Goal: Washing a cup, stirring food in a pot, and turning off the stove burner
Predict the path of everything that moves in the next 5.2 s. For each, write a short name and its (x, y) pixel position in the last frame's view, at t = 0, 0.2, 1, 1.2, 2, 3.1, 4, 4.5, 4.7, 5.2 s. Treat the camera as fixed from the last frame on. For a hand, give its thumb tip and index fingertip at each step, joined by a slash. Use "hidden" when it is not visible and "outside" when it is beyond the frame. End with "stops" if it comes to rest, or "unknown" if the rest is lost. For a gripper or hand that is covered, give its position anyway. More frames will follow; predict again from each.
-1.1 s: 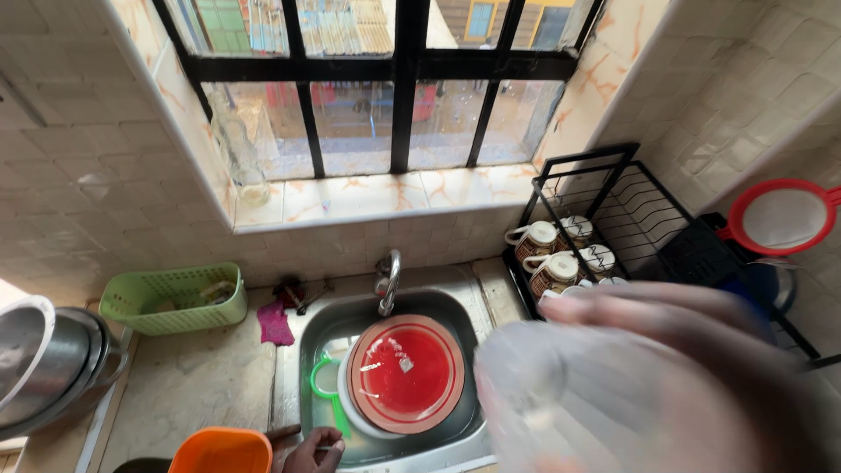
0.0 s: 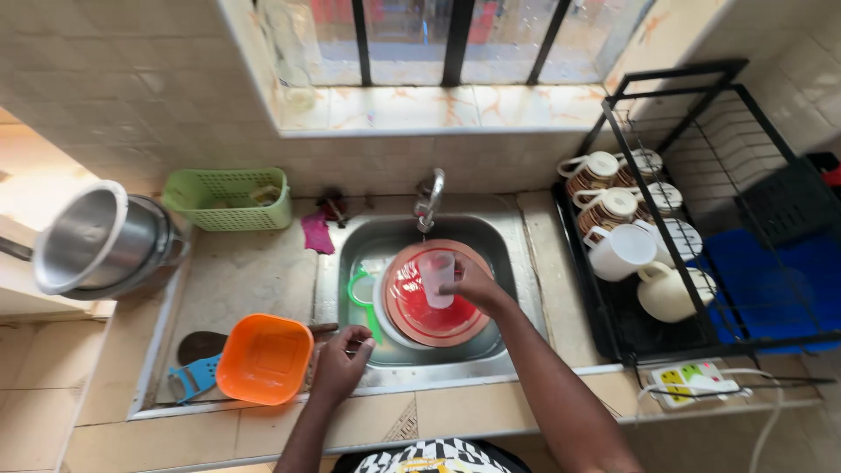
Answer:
translucent plastic cup: (438, 280) (430, 261) (429, 254) (426, 259) (427, 267) (433, 260) (419, 258) (411, 254) (425, 274) (529, 308)
left hand: (370, 341)/(371, 337) (378, 330)/(380, 327) (410, 211)/(425, 217) (420, 220)/(428, 230) (434, 240)/(435, 244) (425, 234)/(431, 244) (405, 235)/(412, 250) (392, 242)/(386, 251) (391, 257)/(386, 257) (408, 315)/(405, 305)
right hand: (437, 292)/(433, 261) (422, 254)/(422, 256) (435, 235)/(433, 238) (437, 236)/(428, 241) (437, 249)/(441, 250) (444, 243)/(431, 255) (407, 265)/(412, 253) (403, 251)/(415, 228) (420, 271)/(428, 244) (523, 308)/(545, 283)

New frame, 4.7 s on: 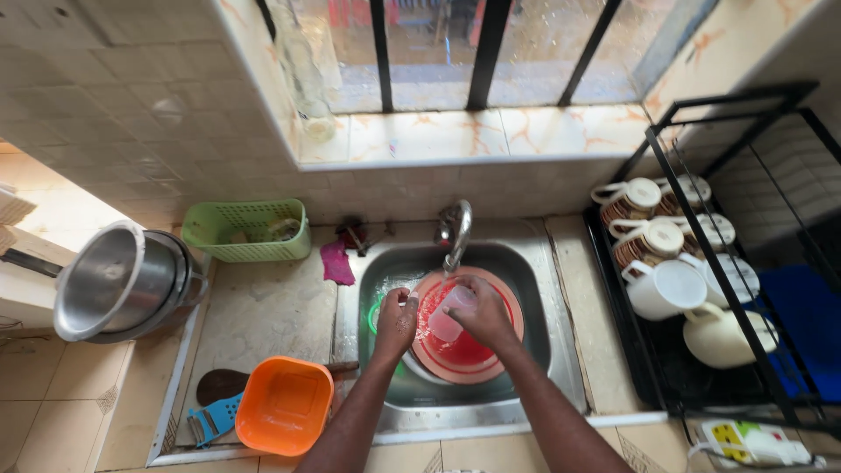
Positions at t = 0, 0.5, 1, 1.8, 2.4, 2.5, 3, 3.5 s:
translucent plastic cup: (451, 314) (565, 354) (662, 360) (686, 343) (676, 347) stops
orange square plastic bowl: (284, 405) (284, 405) (284, 405) (284, 405) (284, 405) (284, 405) (291, 402) (412, 388)
left hand: (414, 296)/(409, 293) (433, 358)/(429, 345) (440, 388)/(435, 375) (432, 403)/(427, 391) (392, 406)/(394, 393) (360, 411)/(362, 401) (239, 436)/(236, 413) (361, 384)/(369, 368)
right hand: (446, 313)/(454, 283) (559, 357)/(584, 329) (652, 369)/(688, 341) (676, 353)/(709, 334) (507, 405)/(495, 378) (487, 404)/(477, 374) (452, 428)/(438, 398) (446, 387)/(437, 369)

